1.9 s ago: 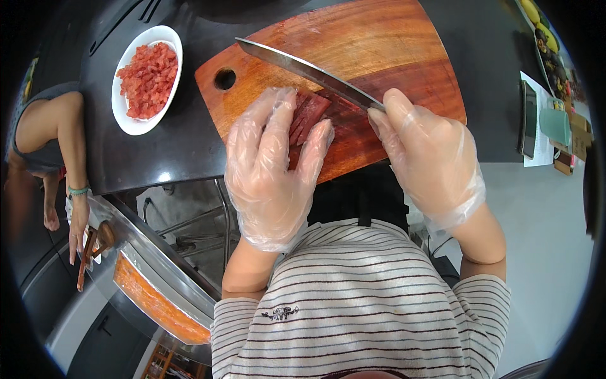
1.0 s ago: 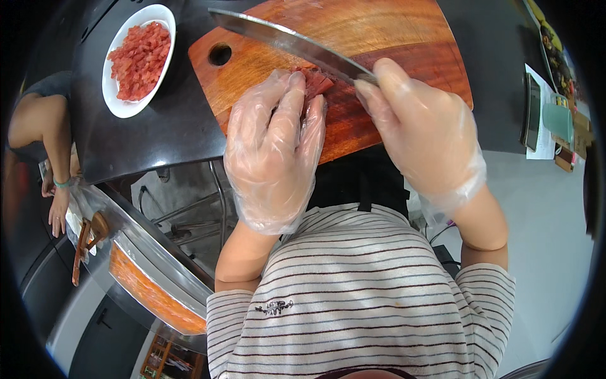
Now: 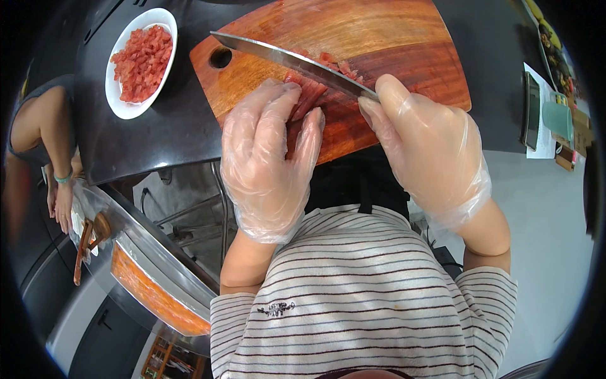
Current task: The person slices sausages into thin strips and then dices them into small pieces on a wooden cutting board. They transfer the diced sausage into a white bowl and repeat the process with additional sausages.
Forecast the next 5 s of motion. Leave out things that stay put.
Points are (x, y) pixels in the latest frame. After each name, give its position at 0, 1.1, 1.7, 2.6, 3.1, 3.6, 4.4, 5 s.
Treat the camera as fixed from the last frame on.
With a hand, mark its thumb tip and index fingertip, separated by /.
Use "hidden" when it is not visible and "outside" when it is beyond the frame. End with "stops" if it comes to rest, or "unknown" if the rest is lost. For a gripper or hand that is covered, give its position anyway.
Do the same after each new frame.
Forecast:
kitchen knife with black handle: (308, 66) (308, 82) (304, 73) (303, 85) (270, 81) (297, 91) (292, 87) (264, 88)
bunch of cut red sausage pieces: (308, 93) (309, 91) (308, 91) (313, 77) stops
left hand: (313, 115)/(297, 90) (310, 116)/(298, 100) (306, 117)/(292, 102) (304, 118)/(292, 105) (304, 117)/(294, 108) (304, 118)/(292, 111) (302, 122)/(287, 112) (284, 118)/(278, 113)
right hand: (360, 107)/(390, 108) (363, 120)/(386, 117) (359, 113)/(387, 114) (357, 121)/(385, 117) (329, 119)/(347, 109) (357, 128)/(381, 125) (353, 125)/(379, 123) (326, 122)/(341, 115)

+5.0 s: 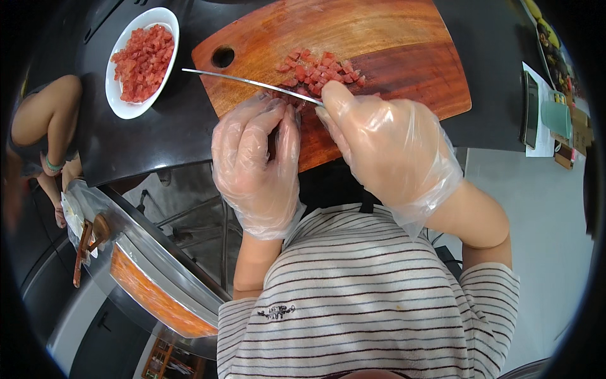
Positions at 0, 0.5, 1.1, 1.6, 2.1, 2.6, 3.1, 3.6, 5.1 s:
kitchen knife with black handle: (266, 85) (283, 88) (292, 91) (309, 92) (308, 80) (301, 94) (306, 93) (308, 89) (309, 115)
left hand: (286, 116)/(280, 110) (301, 117)/(288, 104) (294, 115)/(277, 103) (296, 118)/(262, 97) (289, 123)/(268, 106) (285, 114)/(272, 106) (289, 117)/(271, 106) (277, 126)/(265, 117) (264, 120)/(255, 119)
right hand: (328, 120)/(343, 113) (347, 128)/(359, 116) (356, 130)/(372, 121) (365, 127)/(383, 122) (361, 119)/(382, 113) (356, 129)/(377, 124) (358, 134)/(378, 124) (362, 127)/(384, 125) (361, 150)/(375, 139)

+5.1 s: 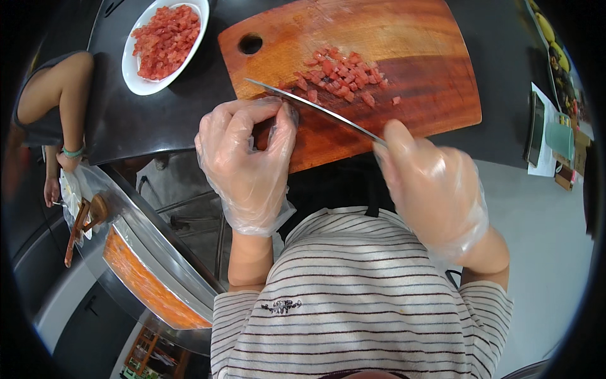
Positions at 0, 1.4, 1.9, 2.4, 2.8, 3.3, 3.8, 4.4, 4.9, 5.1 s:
kitchen knife with black handle: (329, 113) (379, 78) (457, 74) (432, 101) (390, 105) (354, 110) (338, 83) (188, 25) (269, 14) (354, 15)
bunch of cut red sausage pieces: (341, 77) (312, 80) (312, 80) (312, 80) (351, 83) (344, 80) (315, 43) (154, 12) hidden hidden
left hand: (283, 113)/(275, 111) (352, 108)/(373, 76) (395, 133)/(401, 69) (300, 61)/(279, 24) (263, 60)/(295, 17) (240, 59)/(284, 12) (117, 97)/(177, 1) outside (122, 3)/outside (76, 18)/outside
right hand: (376, 152)/(391, 142) (430, 135)/(432, 105) (473, 138)/(476, 114) (449, 157)/(447, 116) (409, 163)/(411, 112) (378, 161)/(375, 108) (374, 135)/(359, 76) (195, 59)/(192, 20) (322, 59)/(307, 7) (399, 74)/(379, 19)

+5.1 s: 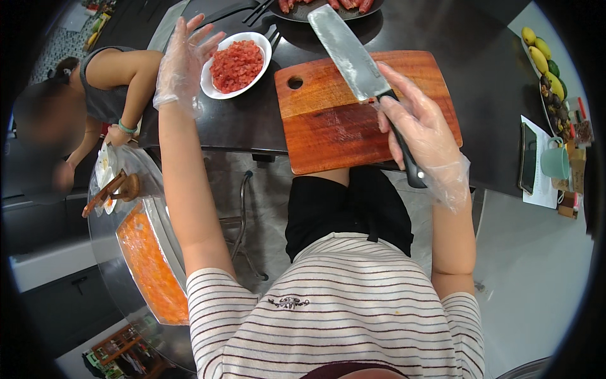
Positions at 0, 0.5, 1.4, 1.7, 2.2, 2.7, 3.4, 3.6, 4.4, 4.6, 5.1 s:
kitchen knife with black handle: (358, 66) (414, 117) (304, 84) (248, 60) (264, 68) (363, 63) (402, 100) (397, 100) (414, 102) (392, 114) (375, 119)
left hand: (179, 19)/(202, 18) (312, 27)/(338, 37) (199, 51)/(246, 25) (139, 64)/(186, 32) (129, 78)/(170, 40) (186, 51)/(216, 34) (324, 2)/outside (328, 4)/outside (351, 132)/(364, 116) (343, 144)/(356, 124) (359, 180)/(367, 134)
right hand: (383, 102)/(376, 70) (429, 163)/(430, 130) (324, 122)/(317, 87) (283, 96)/(265, 59) (286, 97)/(278, 68) (398, 113)/(388, 81) (436, 137)/(432, 117) (434, 138)/(430, 119) (443, 137)/(440, 130) (428, 146)/(428, 141) (414, 147)/(424, 147)

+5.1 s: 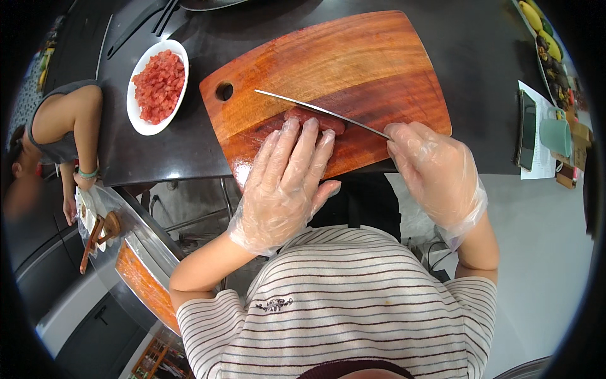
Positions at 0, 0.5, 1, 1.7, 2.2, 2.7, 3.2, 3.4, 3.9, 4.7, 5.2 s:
kitchen knife with black handle: (335, 116) (331, 118) (342, 125) (301, 112) (339, 119) (337, 129) (344, 128) (347, 128) (324, 124) (327, 121) (348, 110)
left hand: (328, 185)/(327, 136) (330, 188)/(327, 141) (338, 190)/(330, 142) stops
right hand: (390, 146)/(402, 145) (385, 141)/(409, 144) (393, 152)/(421, 155) (358, 139)/(385, 137) (381, 143)/(409, 144) (386, 154)/(417, 159) (393, 155)/(419, 161) (393, 156)/(419, 160) (376, 152)/(405, 152) (371, 146)/(400, 149) (392, 140)/(417, 142)

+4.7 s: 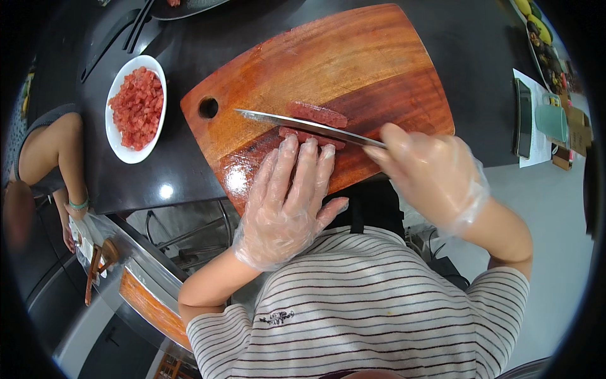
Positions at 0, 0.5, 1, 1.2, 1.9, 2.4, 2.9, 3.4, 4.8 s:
kitchen knife with black handle: (324, 130) (346, 116) (335, 124) (298, 115) (340, 121) (341, 125) (306, 112) (345, 119) (346, 127)
red sausage link: (312, 136) (314, 123) (315, 126) (313, 126) (318, 123) stops
left hand: (338, 203)/(325, 150) (342, 201)/(326, 142) (338, 208)/(321, 138) (337, 209)/(320, 141) (342, 206)/(322, 140) (340, 205)/(323, 138) (340, 206)/(322, 137) (339, 206)/(325, 141) (341, 206)/(326, 141)
right hand: (373, 154)/(404, 154) (394, 145)/(422, 147) (381, 153)/(410, 156) (355, 141)/(386, 142) (388, 151)/(417, 154) (386, 156)/(413, 157) (357, 144)/(385, 140) (393, 149)/(421, 154) (393, 157)/(418, 159)

